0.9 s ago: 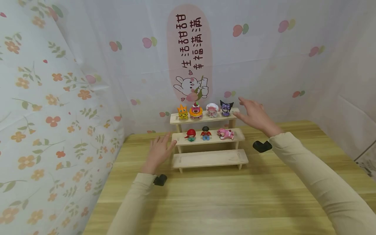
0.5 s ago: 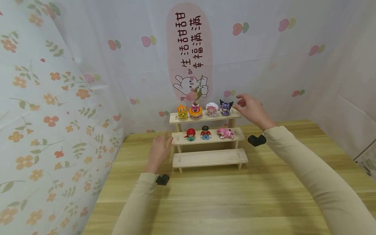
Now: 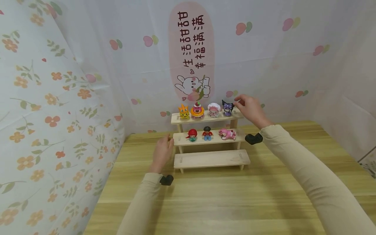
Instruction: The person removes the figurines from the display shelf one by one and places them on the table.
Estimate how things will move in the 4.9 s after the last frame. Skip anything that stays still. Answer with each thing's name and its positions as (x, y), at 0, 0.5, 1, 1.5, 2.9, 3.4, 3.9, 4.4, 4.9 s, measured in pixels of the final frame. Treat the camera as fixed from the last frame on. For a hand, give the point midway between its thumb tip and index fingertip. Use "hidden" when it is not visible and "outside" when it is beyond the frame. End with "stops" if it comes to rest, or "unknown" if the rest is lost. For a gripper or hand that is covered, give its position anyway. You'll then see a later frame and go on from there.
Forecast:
purple figurine with black ears: (228, 108) (228, 108) (229, 108) (242, 109) (258, 150) (256, 159) stops
right hand: (237, 102) (235, 103) (237, 103) (250, 103) (266, 146) (264, 154) (262, 155) (260, 146) (253, 132)

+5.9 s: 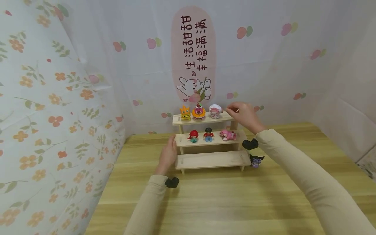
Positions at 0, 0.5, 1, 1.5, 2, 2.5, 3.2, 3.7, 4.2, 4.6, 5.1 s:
pink figurine with white hat: (215, 111) (215, 111) (215, 111) (215, 112) (218, 111) (226, 112) (246, 113) (260, 122) (269, 139) (270, 151) (269, 159)
right hand: (228, 111) (223, 105) (219, 104) (219, 107) (222, 106) (231, 105) (252, 107) (267, 118) (276, 136) (277, 146) (276, 154)

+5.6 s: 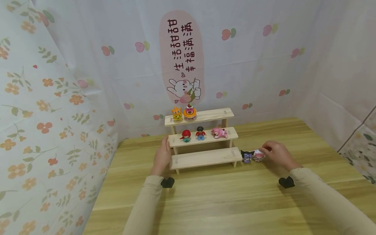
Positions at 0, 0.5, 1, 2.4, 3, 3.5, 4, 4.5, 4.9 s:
pink bear figurine in orange costume: (190, 112) (190, 112) (190, 112) (190, 112) (190, 113) (189, 113) (190, 113) (202, 109) (217, 109)
right hand: (264, 151) (260, 140) (241, 127) (200, 107) (190, 105) (188, 107) (189, 107) (202, 103) (218, 103)

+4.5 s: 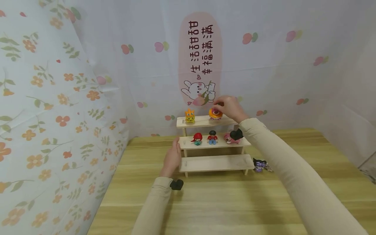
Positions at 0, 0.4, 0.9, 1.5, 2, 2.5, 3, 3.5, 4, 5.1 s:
pink bear figurine in orange costume: (216, 113) (232, 114) (254, 117) (279, 135) (285, 152) (290, 161) (291, 164) stops
right hand: (216, 107) (233, 107) (256, 111) (279, 129) (284, 146) (288, 156) (289, 159) (288, 154) (275, 141) (234, 118)

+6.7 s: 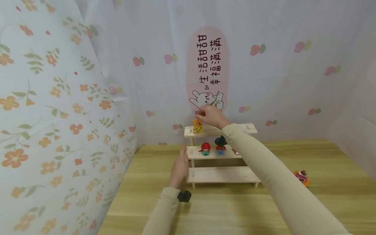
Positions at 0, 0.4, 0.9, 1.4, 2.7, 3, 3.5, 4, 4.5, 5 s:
yellow figurine with orange spiky top: (197, 125) (197, 126) (197, 126) (200, 124) (244, 123) (255, 124) (277, 128) (303, 145) (318, 161) (321, 173)
right hand: (198, 117) (197, 119) (198, 119) (200, 117) (246, 116) (258, 118) (280, 123) (305, 139) (320, 154) (321, 166)

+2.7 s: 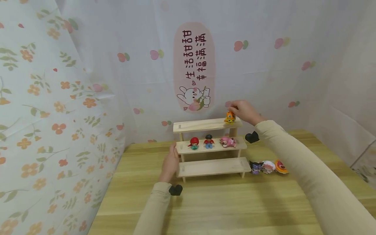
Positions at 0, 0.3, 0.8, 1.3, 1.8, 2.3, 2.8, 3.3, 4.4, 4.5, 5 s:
yellow figurine with orange spiky top: (230, 117) (240, 118) (260, 121) (284, 136) (298, 149) (300, 161) stops
right hand: (232, 111) (243, 112) (263, 116) (286, 131) (300, 144) (301, 155) (299, 158) (296, 156) (253, 139) (248, 138) (236, 136)

